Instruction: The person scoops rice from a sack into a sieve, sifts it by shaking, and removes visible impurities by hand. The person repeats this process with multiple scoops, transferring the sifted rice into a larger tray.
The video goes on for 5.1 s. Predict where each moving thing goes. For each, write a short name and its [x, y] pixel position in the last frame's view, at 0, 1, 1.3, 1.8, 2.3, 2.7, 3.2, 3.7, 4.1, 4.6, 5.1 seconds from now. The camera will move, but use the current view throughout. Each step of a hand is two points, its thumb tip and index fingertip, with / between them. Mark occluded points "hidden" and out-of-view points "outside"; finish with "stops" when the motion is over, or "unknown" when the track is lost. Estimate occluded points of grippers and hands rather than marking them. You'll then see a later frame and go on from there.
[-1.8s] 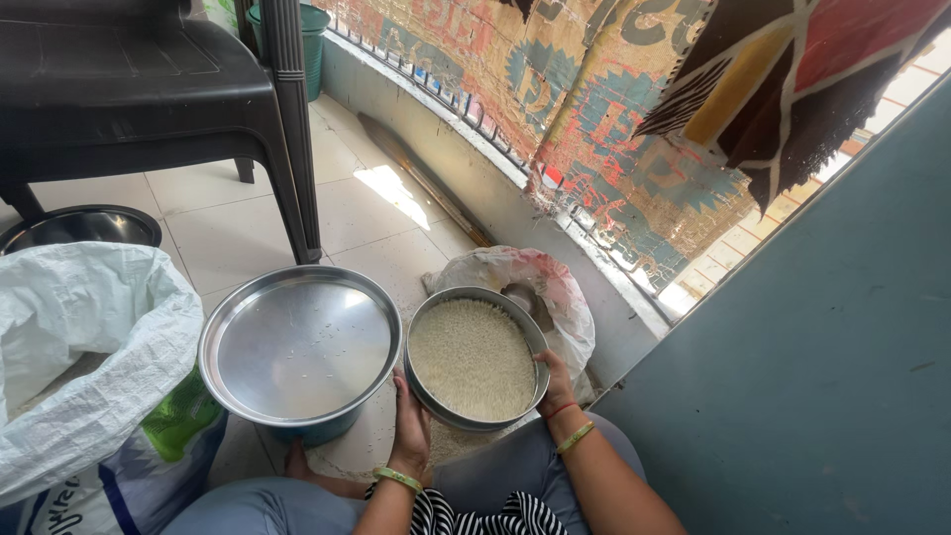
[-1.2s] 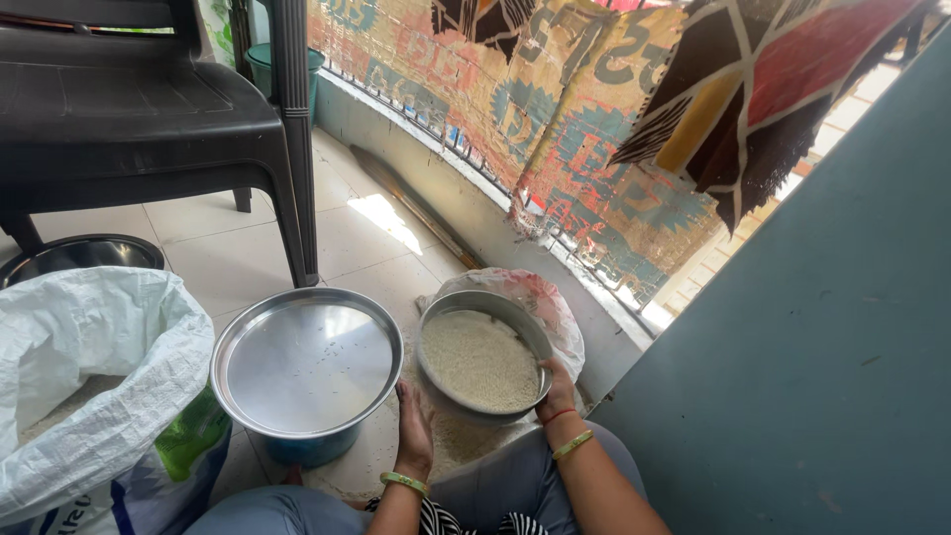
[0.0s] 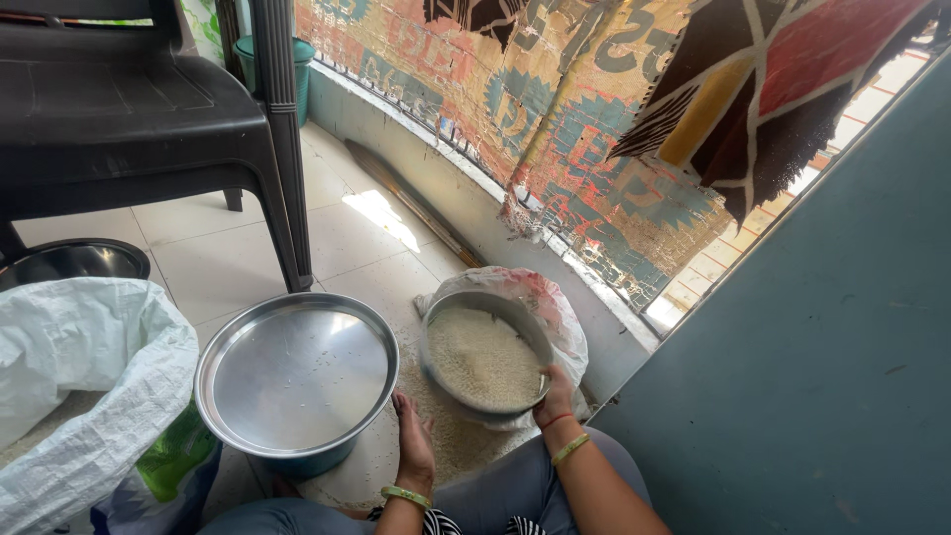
round metal sieve with rice: [486, 354] [491, 358] [493, 359] [489, 364] [480, 375] [490, 362] [491, 361] [473, 374] [471, 396] [480, 358] [461, 362]
left hand: [398, 399]/[389, 383] [402, 398]/[386, 379] [422, 400]/[397, 368] [417, 402]/[399, 368] [412, 400]/[397, 367] [414, 403]/[396, 372] [412, 403]/[398, 374] [443, 403]/[400, 380] [414, 415]/[392, 381] [418, 396]/[414, 376] [401, 389]/[418, 379]
right hand: [545, 363]/[534, 360] [551, 369]/[540, 363] [551, 373]/[539, 367] [549, 374]/[539, 368] [546, 375]/[538, 370] [549, 374]/[540, 373] [549, 378]/[535, 371] [535, 384]/[527, 363] [536, 360]/[522, 351] [547, 352]/[533, 351] [526, 367]/[521, 344]

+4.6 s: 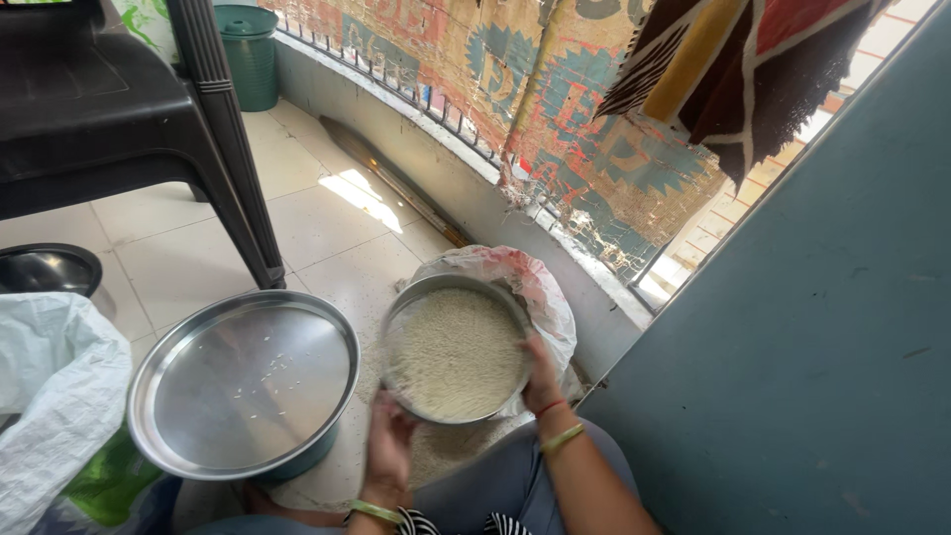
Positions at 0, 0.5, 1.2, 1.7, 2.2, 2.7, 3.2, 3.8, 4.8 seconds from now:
round metal sieve with rice: [458, 349] [438, 355] [430, 364] [447, 357] [485, 352] [455, 356] [426, 364] [481, 353] [456, 358]
left hand: [389, 398]/[388, 373] [371, 391]/[393, 375] [359, 394]/[371, 380] [373, 395]/[387, 378] [396, 408]/[404, 378] [366, 391]/[391, 380] [366, 395]/[382, 380] [399, 400]/[407, 377] [388, 405]/[390, 381]
right hand: [531, 338]/[517, 337] [508, 356]/[504, 331] [500, 345]/[492, 337] [523, 334]/[509, 337] [550, 329]/[528, 328] [525, 331]/[510, 328] [508, 339]/[496, 334] [548, 332]/[526, 332] [528, 330]/[513, 335]

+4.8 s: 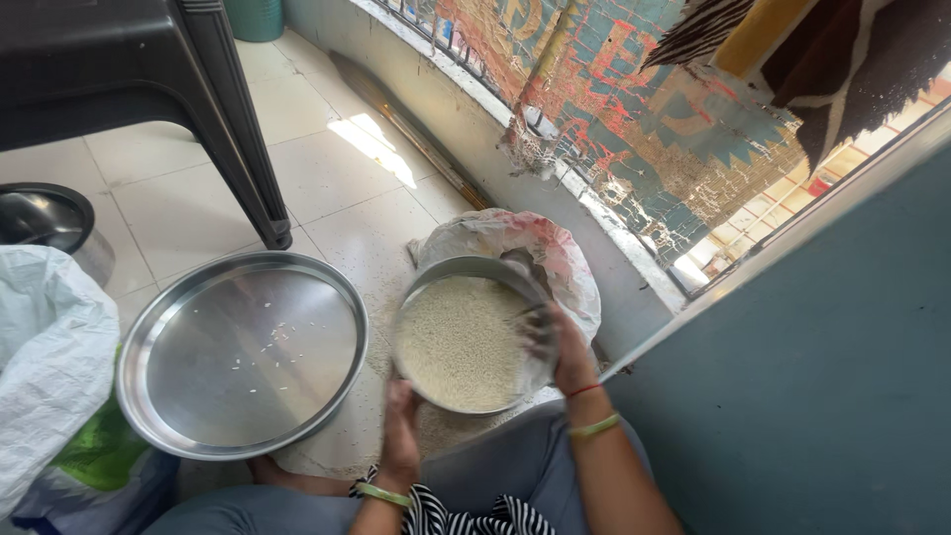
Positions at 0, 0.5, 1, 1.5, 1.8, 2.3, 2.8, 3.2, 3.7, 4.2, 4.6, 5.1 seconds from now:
round metal sieve with rice: [474, 334] [502, 332] [453, 337] [464, 348] [468, 359] stops
left hand: [400, 386]/[403, 357] [404, 388]/[412, 351] [376, 370]/[390, 351] [409, 388]/[398, 355] stops
right hand: [554, 306]/[536, 310] [574, 306]/[547, 307] [533, 313]/[519, 305] [539, 312]/[531, 306] [468, 327]/[468, 319] [423, 345]/[422, 337] [424, 344]/[423, 338] [433, 339]/[433, 332] [423, 342]/[426, 336] [418, 344]/[423, 338] [439, 385]/[444, 384] [487, 303]/[491, 290]

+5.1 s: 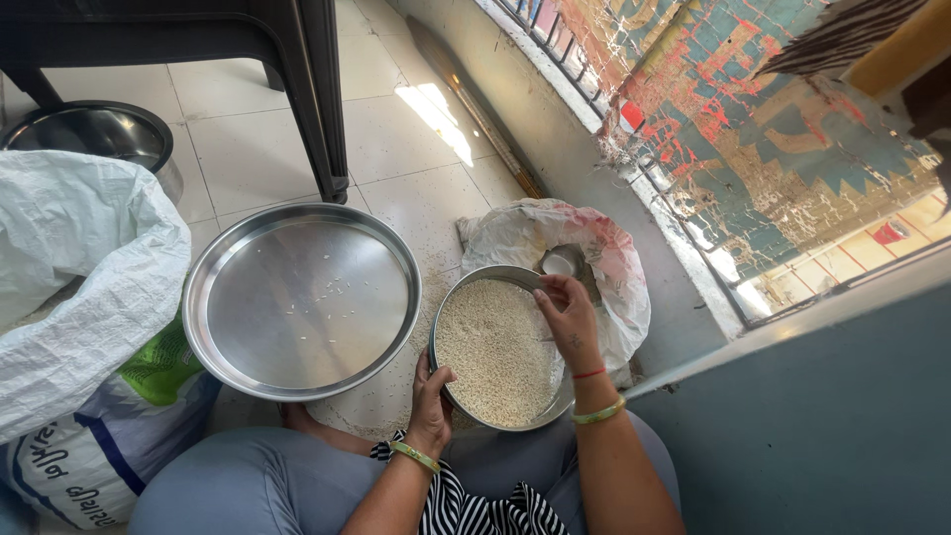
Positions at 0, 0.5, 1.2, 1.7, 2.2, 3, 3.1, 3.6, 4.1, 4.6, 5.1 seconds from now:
round metal sieve with rice: [507, 348] [538, 343] [503, 322] [551, 319] [494, 325] [476, 325] [511, 322] [548, 327] [503, 325] [486, 329] [537, 334]
left hand: [452, 371]/[444, 341] [455, 366]/[466, 339] [422, 338]/[445, 325] [441, 342]/[476, 331] [408, 332]/[425, 317] [399, 333]/[428, 323] [429, 353]/[440, 330] [448, 360]/[459, 328] [411, 337]/[428, 324] [408, 336]/[431, 327] [461, 369]/[457, 331]
right hand: [539, 295]/[545, 283] [609, 346]/[608, 319] [590, 314]/[572, 310] [633, 299]/[598, 299] [582, 313]/[562, 305] [562, 317]/[547, 305] [598, 307]/[569, 312] [623, 313]/[586, 306] [589, 312]/[566, 307] [571, 318]/[556, 310] [618, 314]/[586, 319]

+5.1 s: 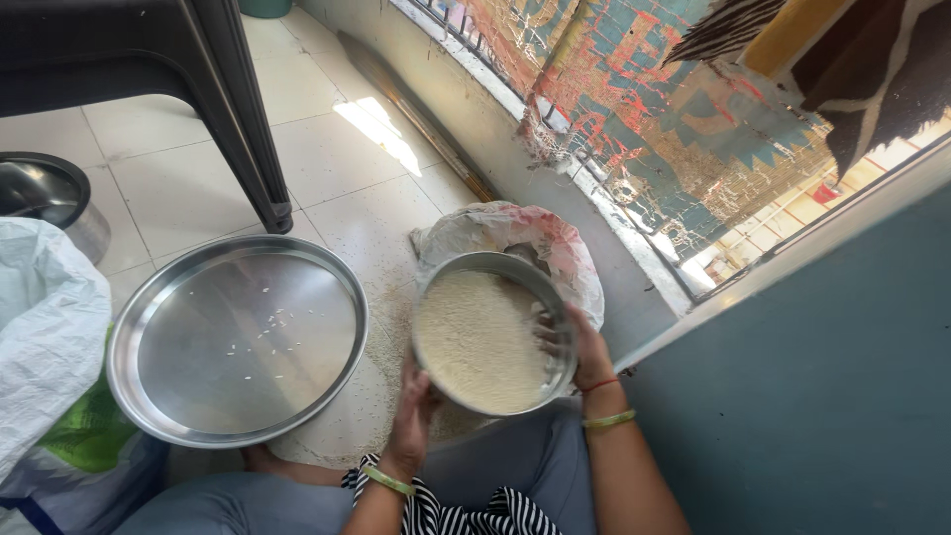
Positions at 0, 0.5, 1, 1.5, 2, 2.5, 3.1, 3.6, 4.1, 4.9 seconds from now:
round metal sieve with rice: [493, 333] [494, 335] [453, 339] [463, 356] stops
left hand: [418, 380]/[413, 341] [417, 372]/[413, 342] [382, 352]/[395, 343] [389, 364]/[394, 338] [386, 360]/[397, 337] [388, 364]/[394, 338] [396, 368]/[396, 339] [396, 372]/[396, 337] stops
right hand: [570, 303]/[542, 311] [574, 310]/[551, 306] [541, 315]/[530, 310] [549, 311]/[532, 309] [549, 312]/[532, 312] [540, 313]/[530, 307] [509, 429]/[490, 433] [484, 344]/[470, 334] [486, 415]/[466, 416] [478, 394]/[442, 376]

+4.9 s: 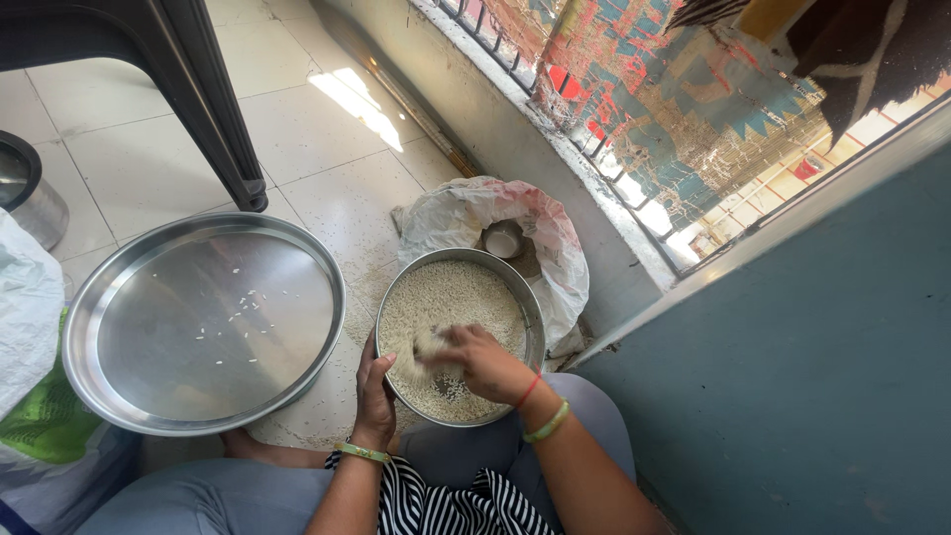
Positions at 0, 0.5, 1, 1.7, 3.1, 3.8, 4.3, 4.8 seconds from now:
right hand: [469, 373]/[432, 357] [473, 401]/[446, 398] [499, 354]/[474, 319] [505, 376]/[484, 372] [492, 363]/[458, 362] [509, 324]/[494, 291] [479, 304]/[470, 272] [463, 356]/[450, 366]

